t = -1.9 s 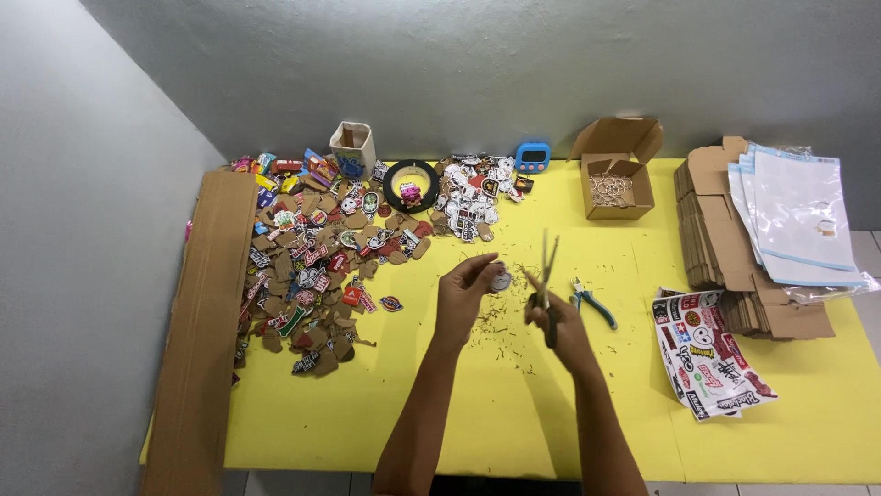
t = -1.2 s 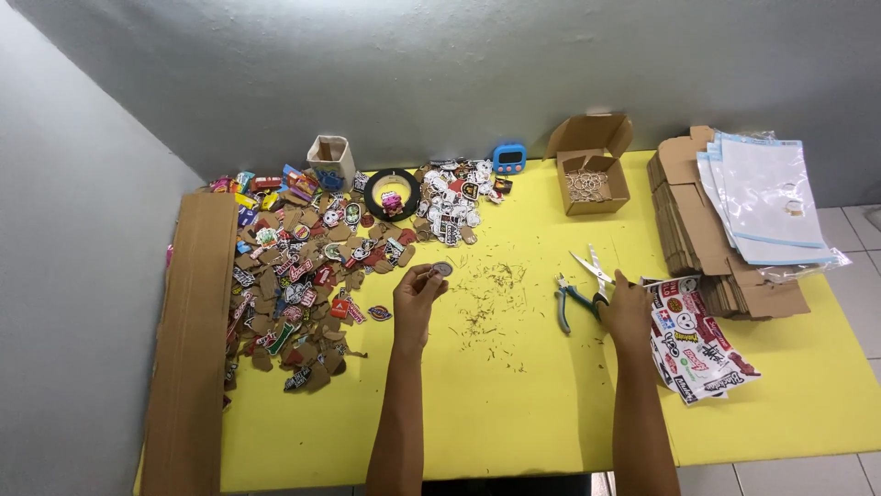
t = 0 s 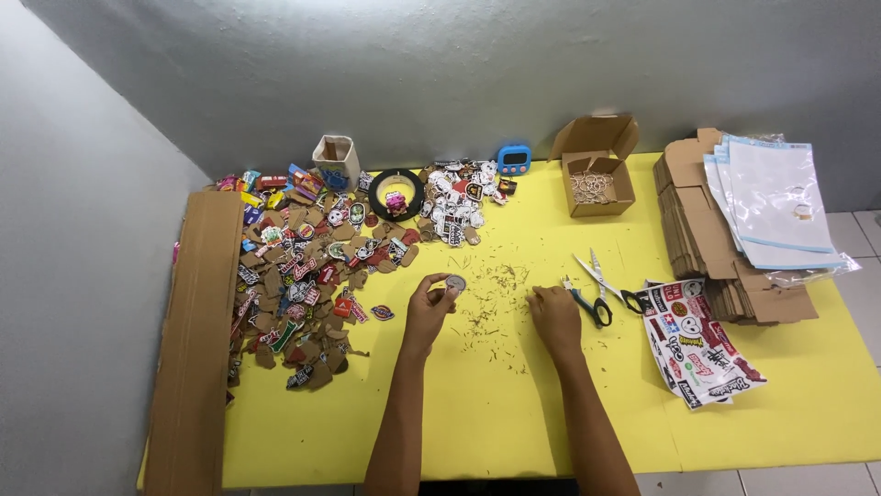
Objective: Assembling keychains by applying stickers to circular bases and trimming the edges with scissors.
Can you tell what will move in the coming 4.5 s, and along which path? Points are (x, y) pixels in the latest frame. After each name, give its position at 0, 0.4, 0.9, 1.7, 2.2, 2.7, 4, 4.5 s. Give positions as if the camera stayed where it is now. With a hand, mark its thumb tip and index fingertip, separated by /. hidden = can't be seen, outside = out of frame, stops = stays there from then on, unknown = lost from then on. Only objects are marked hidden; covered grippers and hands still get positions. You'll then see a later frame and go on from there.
round cardboard piece with grey-white sticker: (456, 284) (468, 287) (486, 294) (497, 303) (499, 307) (498, 307) (498, 306) (490, 300)
left hand: (455, 292)/(450, 279) (466, 290)/(465, 278) (488, 298)/(482, 293) (500, 306)/(495, 296) (501, 309)/(495, 300) (499, 309)/(494, 299) (500, 308)/(491, 299) (493, 304)/(494, 295)
right hand: (530, 297)/(535, 291) (529, 290)/(530, 289) (501, 298)/(495, 295) (526, 290)/(523, 285) (511, 295)/(513, 294) (510, 295)/(516, 298) (506, 304)/(511, 305) (499, 313)/(501, 315)

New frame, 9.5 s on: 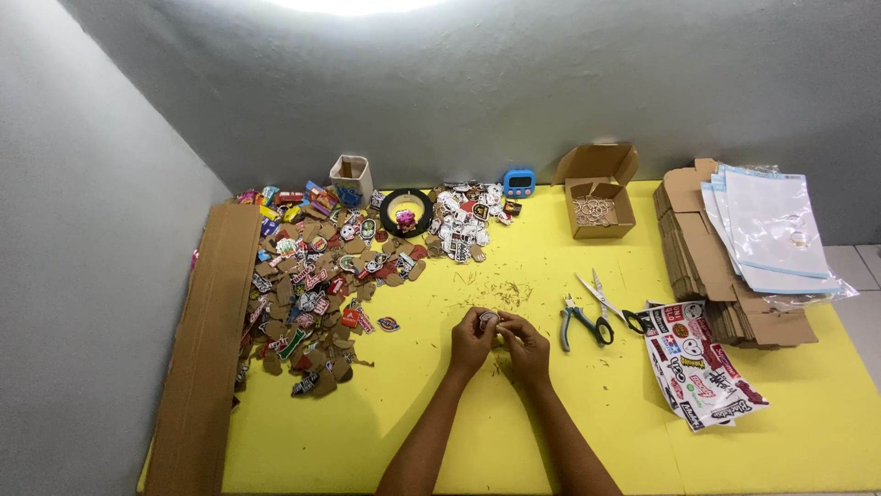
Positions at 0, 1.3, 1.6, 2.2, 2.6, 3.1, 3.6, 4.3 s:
right hand: (498, 328)/(498, 328) (490, 315)/(488, 317) (494, 311)/(492, 313) stops

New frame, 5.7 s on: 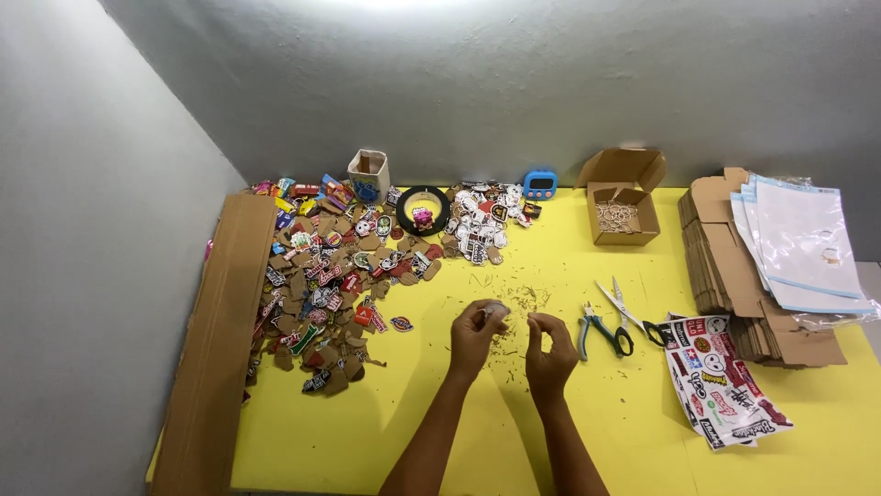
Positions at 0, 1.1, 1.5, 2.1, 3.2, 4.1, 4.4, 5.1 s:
left hand: (501, 313)/(501, 304) (511, 321)/(510, 317) (505, 317)/(502, 313) (509, 322)/(507, 316) stops
right hand: (533, 318)/(530, 320) (526, 324)/(518, 313) (531, 324)/(530, 316) (530, 320)/(534, 323) (517, 320)/(515, 328) (517, 327)/(515, 330) (517, 328)/(520, 331) (529, 322)/(532, 328)

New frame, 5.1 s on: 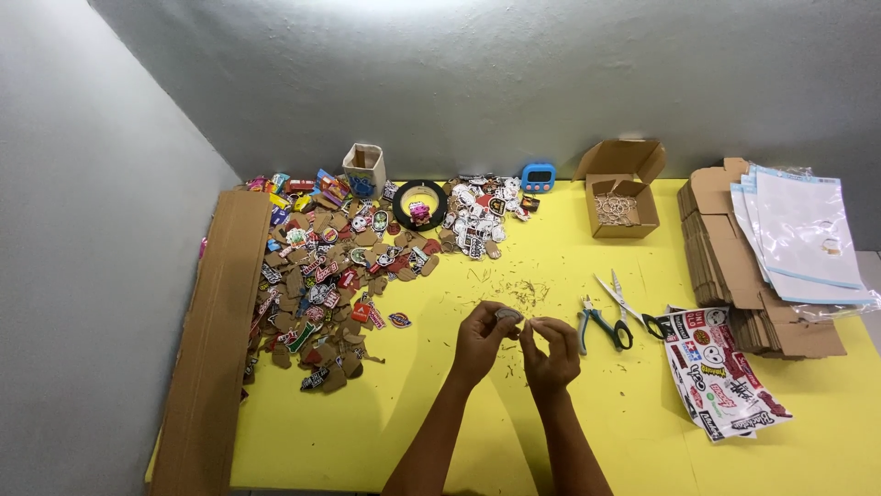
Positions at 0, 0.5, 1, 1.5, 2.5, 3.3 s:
tiny wooden stick: (530, 322) (550, 317) (551, 307) (538, 312) (524, 316) (521, 317)
right hand: (528, 317)/(531, 323) (552, 318)/(551, 321) (551, 314)/(553, 307) (540, 315)/(541, 313) (533, 317)/(538, 323) (528, 320)/(533, 321)

